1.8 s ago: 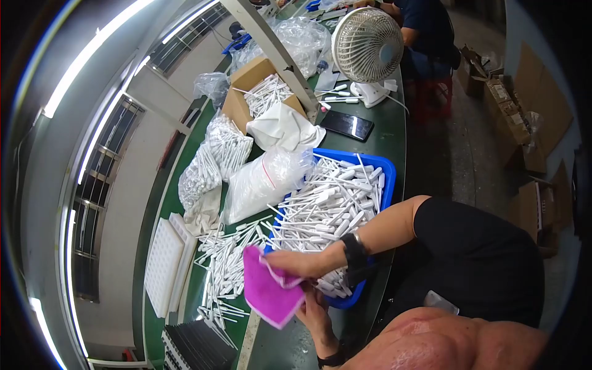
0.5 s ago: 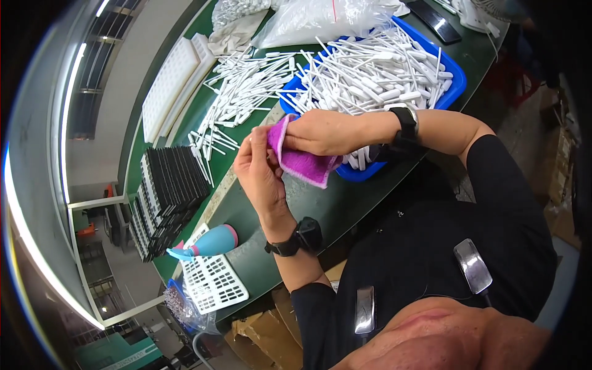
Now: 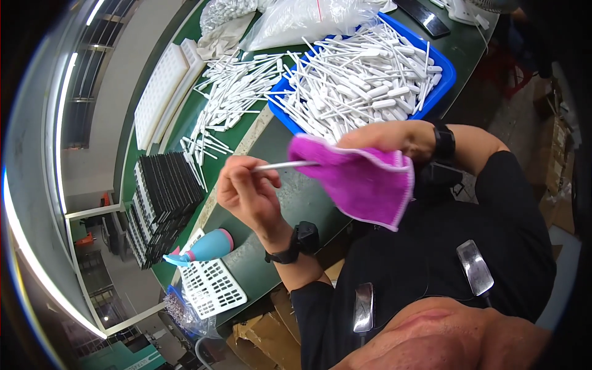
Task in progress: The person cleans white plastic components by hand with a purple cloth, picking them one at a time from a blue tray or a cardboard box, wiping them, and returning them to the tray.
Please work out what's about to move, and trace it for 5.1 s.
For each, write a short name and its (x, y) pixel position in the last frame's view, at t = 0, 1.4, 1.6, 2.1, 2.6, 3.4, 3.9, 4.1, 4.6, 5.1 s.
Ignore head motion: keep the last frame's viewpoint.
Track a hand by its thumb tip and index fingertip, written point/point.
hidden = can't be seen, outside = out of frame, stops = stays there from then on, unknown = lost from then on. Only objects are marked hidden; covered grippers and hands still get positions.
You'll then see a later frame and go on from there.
purple cloth: (361, 183) (424, 83) (423, 116) (345, 147) (333, 166) (337, 168) stops
white plastic component: hidden hidden hidden (286, 126) (283, 151) (285, 153) (287, 153) stops
left hand: (231, 168)/(252, 158) (314, 68)/(323, 62) (301, 78)/(306, 69) (257, 123)/(242, 107) (261, 147)/(258, 133) (265, 150)/(264, 140) (268, 149)/(267, 139) stops
right hand: (336, 150)/(330, 170) (438, 66)/(425, 57) (407, 74)/(395, 84) (289, 129)/(307, 134) (286, 158)/(307, 162) (294, 161)/(313, 161) stops

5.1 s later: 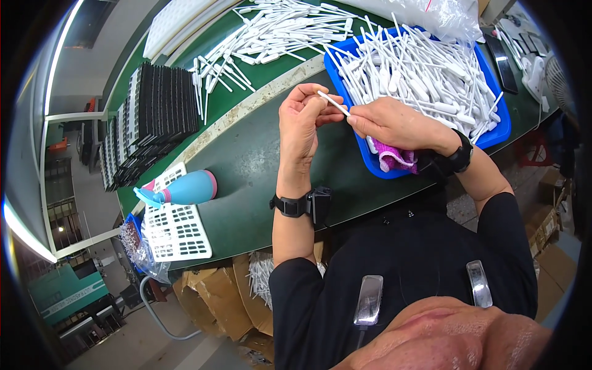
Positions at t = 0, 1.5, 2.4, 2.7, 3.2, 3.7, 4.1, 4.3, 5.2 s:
right hand: (353, 121)/(367, 131) (350, 119)/(368, 140) (351, 129)/(366, 145) (349, 128)/(365, 143) (345, 119)/(362, 135) (346, 121)/(364, 134) (347, 123)/(364, 135) (347, 123)/(365, 135) (349, 123)/(363, 130)

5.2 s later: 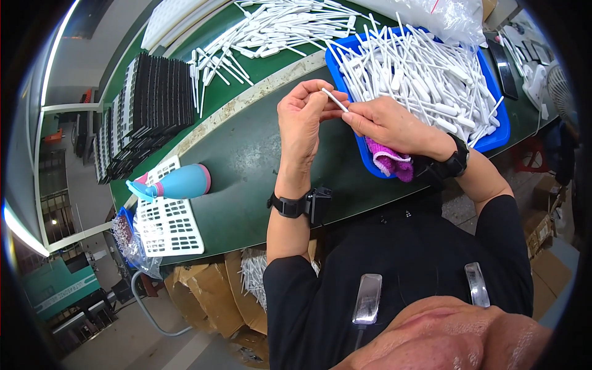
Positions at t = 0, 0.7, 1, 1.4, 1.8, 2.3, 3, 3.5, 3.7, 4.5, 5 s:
purple cloth: (390, 160) (390, 162) (390, 162) (391, 162) (396, 157) (398, 157) (393, 158) (396, 155) (397, 155) (397, 156) (403, 154)
left hand: (322, 93)/(330, 87) (323, 99)/(330, 95) (325, 97)/(331, 94) (327, 101)/(332, 94) (331, 98)/(335, 89) (331, 97)/(336, 88) (334, 97)/(336, 89) (336, 93)/(338, 82) (337, 94)/(340, 83) (335, 93)/(340, 81) (331, 89)/(343, 86)
right hand: (350, 119)/(363, 127) (348, 122)/(362, 129) (348, 122)/(363, 129) (350, 122)/(362, 130) (351, 114)/(361, 121) (351, 113)/(362, 121) (350, 115)/(361, 119) (354, 110)/(362, 118) stops

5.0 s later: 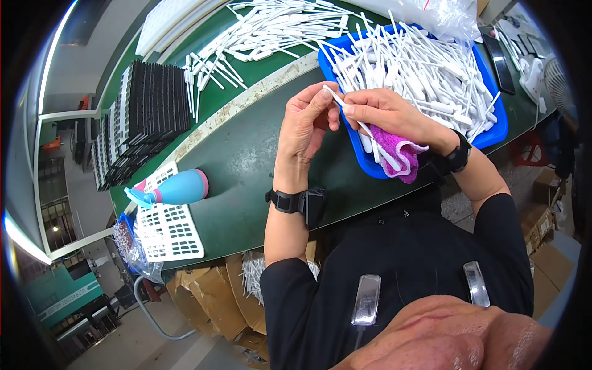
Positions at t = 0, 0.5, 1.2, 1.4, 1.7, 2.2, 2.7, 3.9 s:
purple cloth: (398, 154) (395, 151) (394, 160) (390, 152) (388, 167) (387, 163) (427, 159) (405, 64)
white plastic component: (344, 105) (346, 98) (321, 108) (309, 102) (317, 103) (320, 93) (331, 82) hidden
left hand: (323, 91)/(335, 88) (325, 85)/(336, 82) (267, 84)/(279, 76) (258, 80)/(269, 68) (290, 92)/(296, 78) (315, 89)/(321, 78) (309, 64)/(320, 64) (227, 64)/(235, 62)
right hand: (349, 109)/(352, 126) (350, 104)/(356, 118) (346, 125)/(343, 139) (339, 111)/(337, 132) (345, 122)/(349, 140) (348, 113)/(351, 131) (377, 129)/(379, 150) (427, 41)/(405, 31)

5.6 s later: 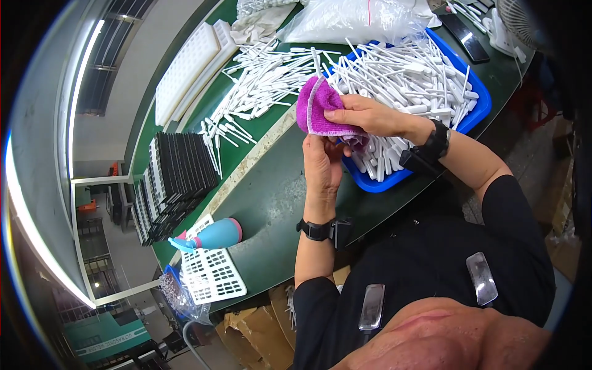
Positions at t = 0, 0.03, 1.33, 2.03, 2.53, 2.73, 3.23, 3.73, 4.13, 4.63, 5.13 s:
purple cloth: (322, 109) (321, 109) (333, 78) outside (344, 53) (347, 77) (322, 133) (319, 176) (291, 193) (309, 172) (259, 197)
white plastic component: (317, 67) (317, 67) (333, 104) outside hidden hidden hidden hidden hidden hidden hidden
left hand: (322, 122)/(332, 123) (321, 122)/(331, 123) (330, 116)/(336, 117) (296, 132)/(301, 128) (240, 172)/(241, 172) (220, 171)/(220, 172) (229, 142)/(220, 142) (305, 161)/(275, 136) (399, 257)/(366, 170) (310, 183)/(303, 173) (238, 199)/(233, 195)
right hand: (329, 113)/(320, 122) (329, 113)/(321, 123) (342, 76)/(330, 83) outside (380, 11)/(347, 11) (393, 70)/(376, 59) (324, 137)/(306, 95) (307, 119)/(294, 110) (325, 199)/(320, 197) (391, 78)/(365, 81) (336, 71)/(313, 82)

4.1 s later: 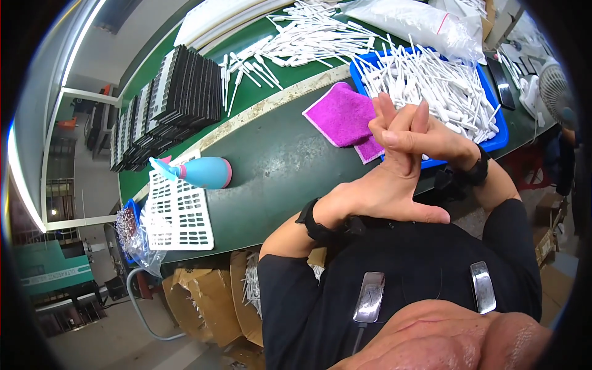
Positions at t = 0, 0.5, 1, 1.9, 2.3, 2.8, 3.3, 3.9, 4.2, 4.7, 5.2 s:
purple cloth: (346, 118) (344, 121) (276, 132) (299, 125) (299, 125) (292, 107) (354, 103) (321, 90) (317, 93) (357, 96) (338, 91)
white plastic component: hidden hidden hidden (309, 87) (348, 84) (367, 63) (323, 68) (345, 101) (352, 109) (385, 68) (382, 69)
left hand: (442, 213)/(434, 119) (342, 131)/(338, 120) (255, 124)/(249, 120) (312, 74)/(311, 82) (333, 82)/(324, 76) (277, 97)/(268, 100) (340, 85)/(352, 89) (299, 84)/(318, 85) (292, 84)/(310, 80) (348, 93)/(355, 87) (327, 81)/(345, 72)
right hand: (389, 132)/(369, 136) (455, 69)/(437, 60) (409, 44)/(383, 44) (398, 56)/(381, 52) (373, 83)/(362, 87) (378, 66)/(371, 70) (365, 93)/(357, 93) (366, 102)/(364, 112) (360, 105)/(351, 113) (368, 82)/(360, 79) (370, 79)/(367, 82)

